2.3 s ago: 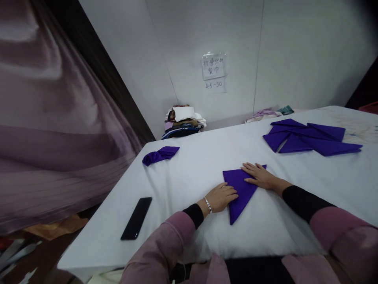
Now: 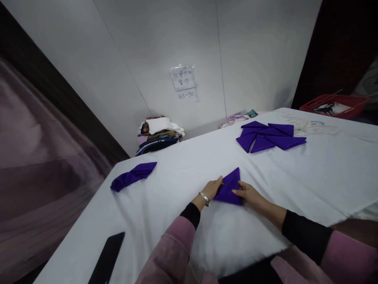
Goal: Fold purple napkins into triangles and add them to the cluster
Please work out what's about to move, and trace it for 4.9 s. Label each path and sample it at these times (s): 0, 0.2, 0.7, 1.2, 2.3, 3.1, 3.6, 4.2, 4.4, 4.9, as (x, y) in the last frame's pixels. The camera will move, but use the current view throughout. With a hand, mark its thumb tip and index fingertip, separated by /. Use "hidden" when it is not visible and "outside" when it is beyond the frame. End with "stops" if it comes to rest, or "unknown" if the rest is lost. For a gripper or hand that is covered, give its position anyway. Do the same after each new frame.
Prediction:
left hand: (222, 176)/(226, 187) (224, 178)/(224, 186) (220, 183)/(220, 181) (220, 183)/(220, 183) (216, 181)/(219, 182) (217, 183)/(221, 183) (216, 183)/(219, 180) (216, 186)/(219, 181) (216, 187)/(218, 180) (208, 192)/(210, 183)
right hand: (232, 190)/(230, 186) (234, 182)/(232, 179) (233, 176)/(235, 176) (234, 169)/(235, 167) (232, 166)/(233, 168) (235, 167)/(237, 169) (233, 166)/(233, 167) stops

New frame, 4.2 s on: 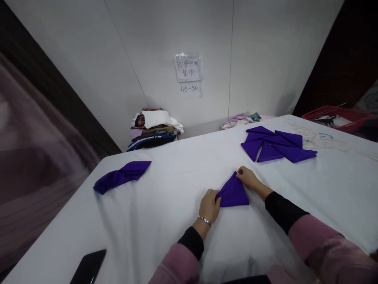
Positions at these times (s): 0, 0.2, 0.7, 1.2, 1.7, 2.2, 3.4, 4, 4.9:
purple cloth napkin: (234, 192) (233, 193) (232, 193) (231, 194) (230, 201) (229, 196) (223, 200) (222, 206) (222, 206)
left hand: (219, 198)/(222, 192) (218, 199)/(221, 191) (209, 204)/(213, 194) (209, 207)/(210, 205) (220, 201)/(220, 193) (242, 212)/(237, 195) (240, 215)/(231, 193) (214, 210)/(201, 197) (216, 209)/(203, 196)
right hand: (238, 175)/(237, 173) (236, 174)/(237, 175) (236, 175)/(236, 174) (236, 174)/(236, 173) (239, 184)/(238, 184) (241, 182)/(240, 183) (226, 203)/(223, 188) (226, 208)/(224, 189) (226, 208)/(223, 189)

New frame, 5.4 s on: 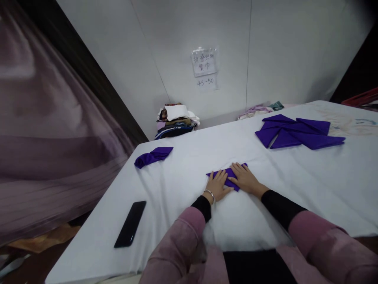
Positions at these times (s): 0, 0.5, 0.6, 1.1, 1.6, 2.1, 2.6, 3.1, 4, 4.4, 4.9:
purple cloth napkin: (229, 177) (224, 172) (224, 171) (225, 170) (225, 169) (226, 170) (225, 170) (227, 170) (227, 169) (224, 171) (224, 171)
left hand: (233, 188)/(229, 174) (224, 165)/(218, 161) stops
right hand: (229, 178)/(229, 166) (223, 173)/(222, 162) (223, 173)/(222, 162) (234, 163)/(229, 158) (232, 158)/(240, 164) (235, 159)/(239, 163) (235, 161)/(238, 163) (236, 160)/(238, 160) (238, 157)/(241, 152) (210, 161)/(211, 152) (222, 161)/(224, 154)

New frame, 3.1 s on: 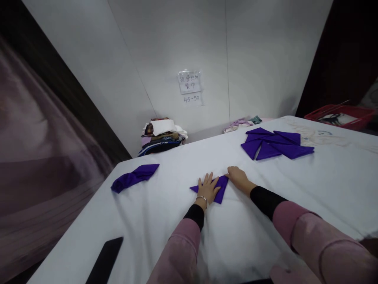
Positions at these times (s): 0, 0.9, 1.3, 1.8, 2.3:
left hand: (219, 186)/(218, 177) (224, 192)/(219, 180) stops
right hand: (226, 175)/(228, 174) (228, 171)/(230, 165) (201, 179)/(201, 168) (212, 177)/(214, 169) (215, 176)/(216, 168)

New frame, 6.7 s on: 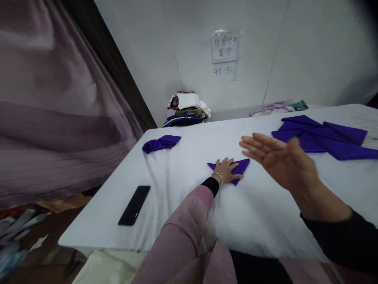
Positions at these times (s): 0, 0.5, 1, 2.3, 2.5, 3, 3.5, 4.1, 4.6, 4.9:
left hand: (242, 174)/(238, 163) (240, 176)/(237, 160) (242, 174)/(238, 163) (242, 178)/(229, 163) unknown
right hand: (281, 143)/(258, 140) (222, 158)/(224, 152) (232, 161)/(234, 155) (234, 155)/(234, 151) (256, 150)/(252, 152) (244, 157)/(249, 163) unknown

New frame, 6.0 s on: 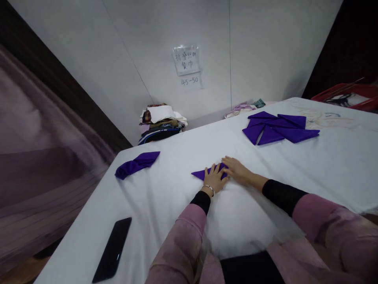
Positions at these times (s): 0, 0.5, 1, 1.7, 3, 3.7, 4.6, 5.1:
left hand: (228, 177)/(226, 166) (228, 178)/(224, 166) (203, 177)/(197, 171) (222, 179)/(216, 170) (218, 172)/(215, 165) (225, 177)/(220, 165) (224, 173)/(214, 164) (213, 171)/(210, 169)
right hand: (224, 168)/(221, 160) (221, 175)/(219, 163) (221, 174)/(220, 164) (222, 175)/(221, 164) (220, 175)/(219, 162) (208, 171)/(205, 162) (227, 164)/(228, 157) (223, 170)/(227, 159)

